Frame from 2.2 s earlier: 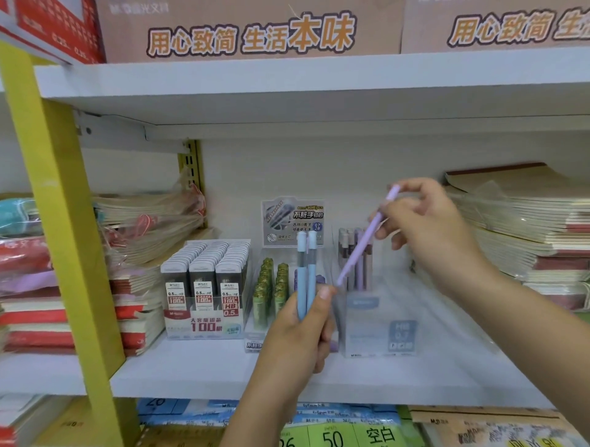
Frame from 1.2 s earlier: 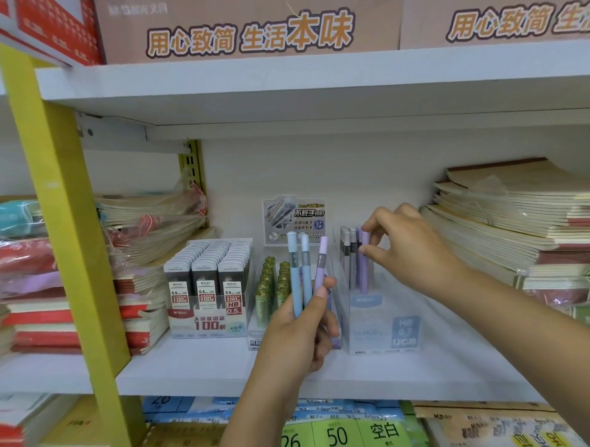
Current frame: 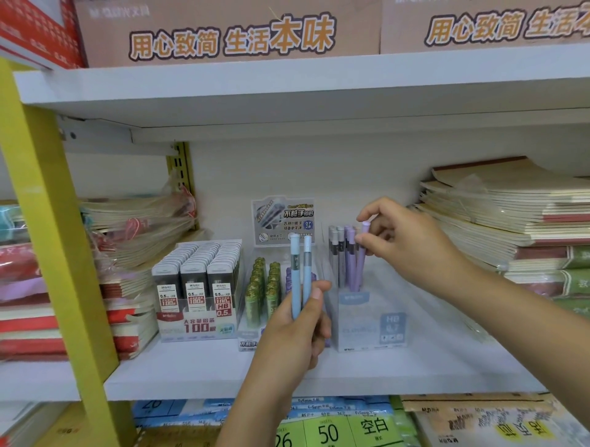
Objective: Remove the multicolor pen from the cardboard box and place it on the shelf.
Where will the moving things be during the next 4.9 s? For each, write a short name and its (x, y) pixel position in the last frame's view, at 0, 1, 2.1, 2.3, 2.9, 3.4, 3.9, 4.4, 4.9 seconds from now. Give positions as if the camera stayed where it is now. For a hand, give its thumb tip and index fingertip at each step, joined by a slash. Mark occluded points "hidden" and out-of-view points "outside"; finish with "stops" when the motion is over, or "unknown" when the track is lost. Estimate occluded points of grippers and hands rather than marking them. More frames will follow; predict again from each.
light blue pen: (307, 274) (317, 268) (369, 248) (370, 249) (366, 254) (366, 254) (366, 254) hidden hidden
light blue pen: (296, 276) (297, 276) (318, 271) (318, 270) (328, 262) (392, 219) (374, 251) (368, 252) (369, 257)
left hand: (316, 283)/(335, 281) (322, 286)/(339, 278) (321, 287)/(335, 299) (321, 287)/(336, 297) (325, 280)/(342, 275) (350, 297)/(340, 261) (352, 310)/(351, 278) stops
right hand: (356, 236)/(360, 223) (348, 227)/(340, 218) (363, 227)/(370, 212) (367, 227)/(372, 213) (368, 216)/(358, 209) (396, 192)/(395, 183) (369, 233)/(372, 220) (365, 225)/(365, 213) (369, 232)/(365, 226)

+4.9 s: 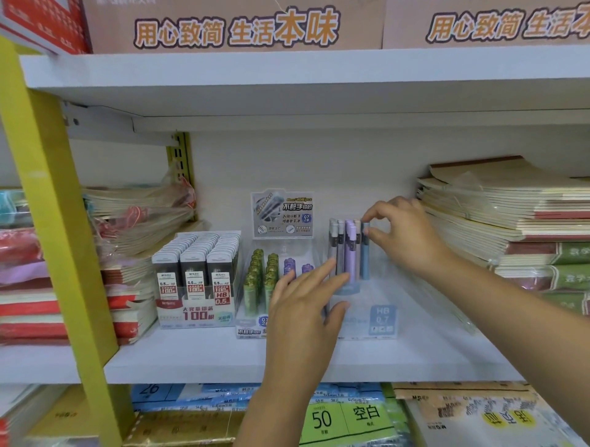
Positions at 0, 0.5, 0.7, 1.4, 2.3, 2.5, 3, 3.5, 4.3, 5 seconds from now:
pale pink pen: hidden hidden hidden hidden hidden hidden hidden hidden outside (346, 437)
left hand: (346, 301)/(348, 270) (313, 415)/(322, 393) outside outside outside outside outside outside outside (334, 444)/(334, 437)
right hand: (366, 226)/(363, 220) (428, 312)/(412, 302) outside outside outside outside outside outside outside (361, 393)/(362, 360)

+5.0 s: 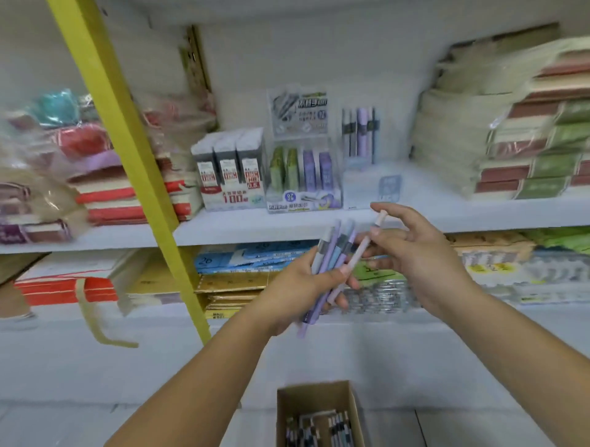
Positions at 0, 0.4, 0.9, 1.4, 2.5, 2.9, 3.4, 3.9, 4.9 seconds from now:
pale pink pen: (356, 258) (398, 96) (376, 125) (375, 136) hidden hidden hidden hidden hidden
purple pen: (334, 272) (318, 181) (325, 168) (330, 174) (372, 123) (376, 123) (369, 136) hidden hidden
purple pen: hidden hidden hidden hidden (323, 151) (324, 154) (326, 157) (344, 149) (379, 123)
light blue pen: (330, 265) (311, 172) (318, 158) (322, 165) (315, 158) (314, 160) (317, 161) (333, 155) (324, 147)
purple pen: hidden (306, 194) (314, 176) (317, 181) (309, 166) (309, 170) (312, 172) (326, 163) (318, 166)
white and grey pen: (321, 253) (298, 173) (304, 159) (306, 162) (300, 148) (301, 152) (302, 154) (318, 147) (309, 151)
left hand: (347, 264)/(348, 262) (322, 172)/(323, 173) (333, 152)/(339, 165) (335, 160)/(337, 165) (328, 144)/(328, 154) (326, 146)/(328, 155) (328, 148)/(330, 158) (348, 144)/(351, 148) (338, 149)/(329, 170)
right hand: (368, 229)/(369, 205) (411, 75)/(408, 47) (374, 110)/(372, 93) (378, 114)/(379, 108) (367, 108)/(377, 91) (368, 106)/(381, 90) (368, 130)/(367, 112) (343, 117)/(336, 101) (374, 101)/(385, 96)

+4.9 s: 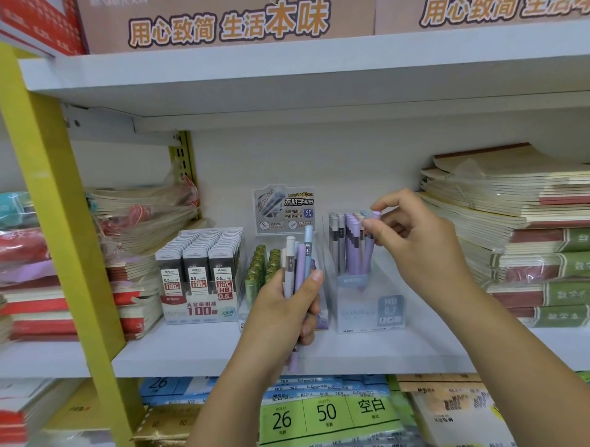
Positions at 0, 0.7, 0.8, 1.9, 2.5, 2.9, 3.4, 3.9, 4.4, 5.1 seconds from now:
light blue pen: (306, 267) (309, 266) (310, 267) (391, 224) (376, 242) (372, 246) (371, 245) (371, 244) (371, 244) hidden
light blue pen: hidden hidden hidden (323, 264) (317, 273) (319, 270) (331, 289) (409, 203) (384, 244) (371, 247)
purple pen: (299, 290) (302, 290) (303, 290) (312, 289) (307, 293) (308, 290) (320, 284) (306, 277) (310, 281) (316, 279)
white and grey pen: (289, 272) (293, 272) (294, 272) (304, 273) (298, 273) (300, 274) (312, 270) (297, 269) stops
left hand: (322, 273)/(312, 292) (321, 271)/(321, 288) (321, 272)/(324, 290) (329, 276)/(338, 283) (319, 279)/(337, 276) (321, 279)/(339, 272) (339, 276)/(351, 277) (321, 268)/(335, 272) (316, 276)/(335, 269) (324, 276)/(339, 270)
right hand: (362, 220)/(373, 217) (360, 222)/(367, 217) (358, 231)/(362, 226) (397, 204)/(398, 196) (375, 224)/(377, 211) (376, 229)/(371, 215) (333, 254)/(326, 239) (429, 174)/(454, 158) (377, 228)/(389, 215) (382, 228)/(379, 207)

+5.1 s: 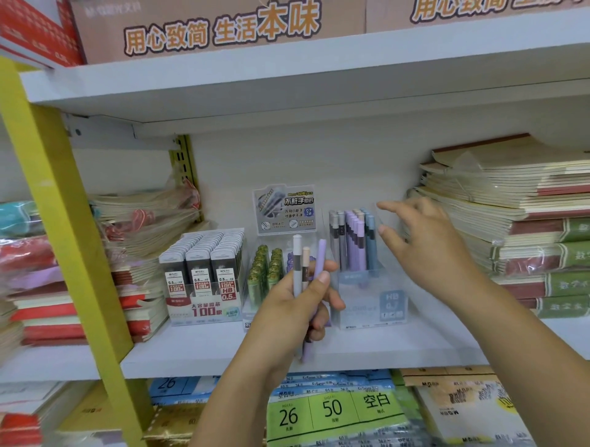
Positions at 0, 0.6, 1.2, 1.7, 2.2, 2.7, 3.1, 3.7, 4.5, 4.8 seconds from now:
purple pen: (317, 277) (348, 249) (354, 286) (344, 254) (379, 226) (366, 243) (366, 248) stops
pale pink pen: (305, 277) (306, 275) (294, 269) (282, 267) (291, 267) (298, 267) (304, 268) (361, 238) (377, 246) (371, 241)
white and grey pen: (298, 271) (297, 270) (286, 265) (272, 257) (282, 264) (289, 268) (297, 267) (314, 263) (309, 258) (305, 258)
left hand: (325, 274)/(339, 267) (331, 282)/(349, 277) (324, 278)/(323, 281) (311, 262)/(317, 257) (299, 264)/(319, 268) (304, 266)/(323, 262) (310, 277)/(323, 278) (329, 272)/(349, 271) (313, 269)/(337, 269) (310, 267)/(332, 263)
right hand: (381, 224)/(378, 204) (360, 218)/(356, 210) (342, 297)/(333, 288) (357, 265)/(341, 260) (371, 226)/(378, 172) (360, 258)/(356, 210) (366, 242)/(356, 219) (378, 201)/(373, 190) (375, 228)/(378, 210) (378, 228)/(368, 206)

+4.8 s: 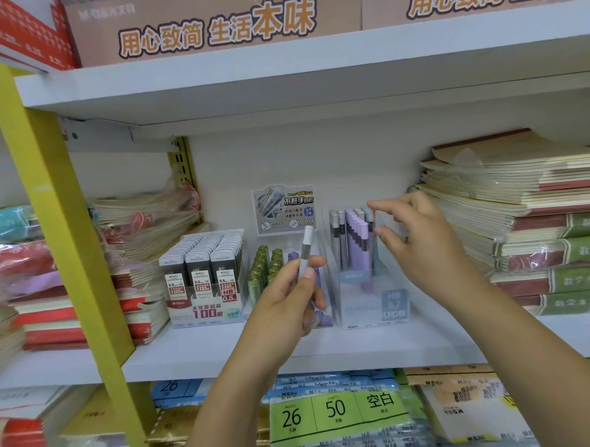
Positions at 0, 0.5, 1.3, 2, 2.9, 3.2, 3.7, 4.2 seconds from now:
white and grey pen: (305, 258) (321, 253) (347, 235) (340, 240) hidden hidden hidden hidden
left hand: (310, 267)/(333, 263) (321, 269)/(347, 266) (341, 294)/(339, 262) (335, 292)/(337, 260) outside outside outside outside
right hand: (378, 227)/(368, 204) (374, 211)/(360, 199) (349, 211)/(340, 199) (334, 220)/(335, 205) (348, 411)/(338, 408) outside outside outside

